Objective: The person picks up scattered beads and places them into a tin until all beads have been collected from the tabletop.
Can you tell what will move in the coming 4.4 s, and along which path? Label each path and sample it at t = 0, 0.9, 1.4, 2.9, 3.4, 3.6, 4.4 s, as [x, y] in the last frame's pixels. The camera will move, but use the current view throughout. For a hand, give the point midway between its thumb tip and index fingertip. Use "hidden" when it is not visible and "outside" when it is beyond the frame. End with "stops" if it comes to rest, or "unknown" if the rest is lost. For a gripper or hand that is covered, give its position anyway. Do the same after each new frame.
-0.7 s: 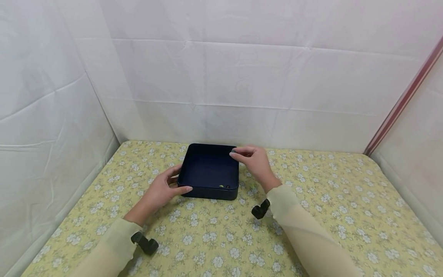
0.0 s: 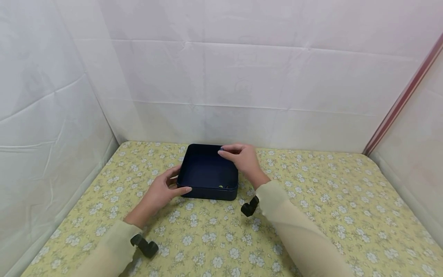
blue glass bead: [221, 149] [210, 150] [206, 154] [205, 162] [206, 179] [206, 179] hidden
right hand: [216, 150] [205, 151] [201, 155] [201, 164] [203, 157] [205, 156] [231, 151]

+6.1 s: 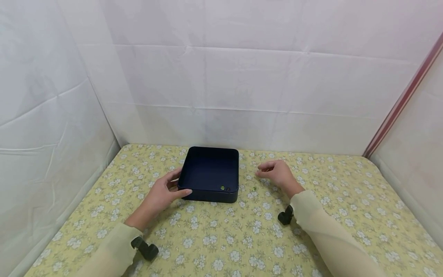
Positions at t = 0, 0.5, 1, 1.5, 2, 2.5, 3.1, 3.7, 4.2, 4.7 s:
green glass bead: [258, 174] [258, 174] [258, 173] [258, 173] [258, 173] [258, 174] [257, 171] [250, 167] [246, 163] [238, 159]
right hand: [251, 170] [251, 172] [251, 174] [251, 174] [251, 174] [252, 174] [250, 171] [244, 167] [239, 163] [232, 159]

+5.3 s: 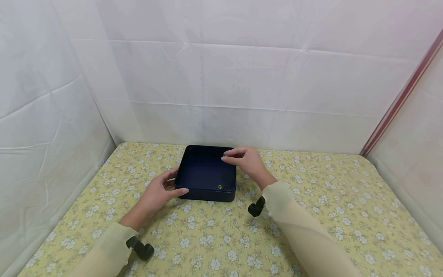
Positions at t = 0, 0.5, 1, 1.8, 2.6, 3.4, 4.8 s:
green glass bead: [224, 155] [217, 154] [209, 153] [202, 154] [201, 158] [202, 162] [211, 185]
right hand: [219, 156] [212, 154] [204, 154] [198, 155] [197, 160] [198, 163] [217, 157]

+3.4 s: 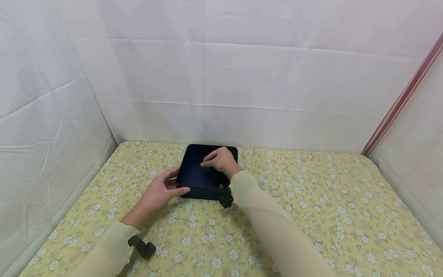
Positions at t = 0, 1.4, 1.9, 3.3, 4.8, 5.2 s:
green glass bead: [204, 162] [213, 186] stops
right hand: [199, 163] [219, 156] [233, 164] [244, 184] stops

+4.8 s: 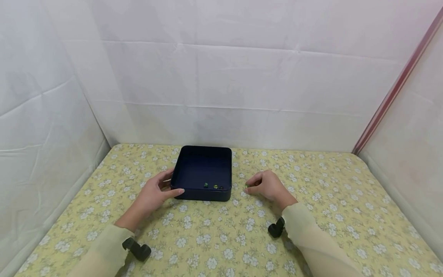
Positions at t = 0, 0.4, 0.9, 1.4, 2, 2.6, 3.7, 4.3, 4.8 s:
yellow-green glass bead: [247, 187] [247, 187] [247, 187] [247, 187] [247, 182] [241, 174] [226, 160] [216, 153] [207, 151]
right hand: [240, 186] [240, 186] [240, 185] [240, 185] [239, 181] [235, 174] [222, 160] [212, 154] [202, 152]

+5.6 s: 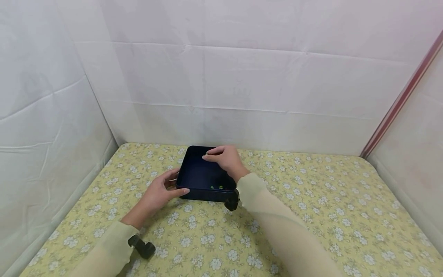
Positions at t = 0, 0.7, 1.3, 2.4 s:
yellow-green glass bead: [206, 155] [205, 157] [205, 161] [202, 177]

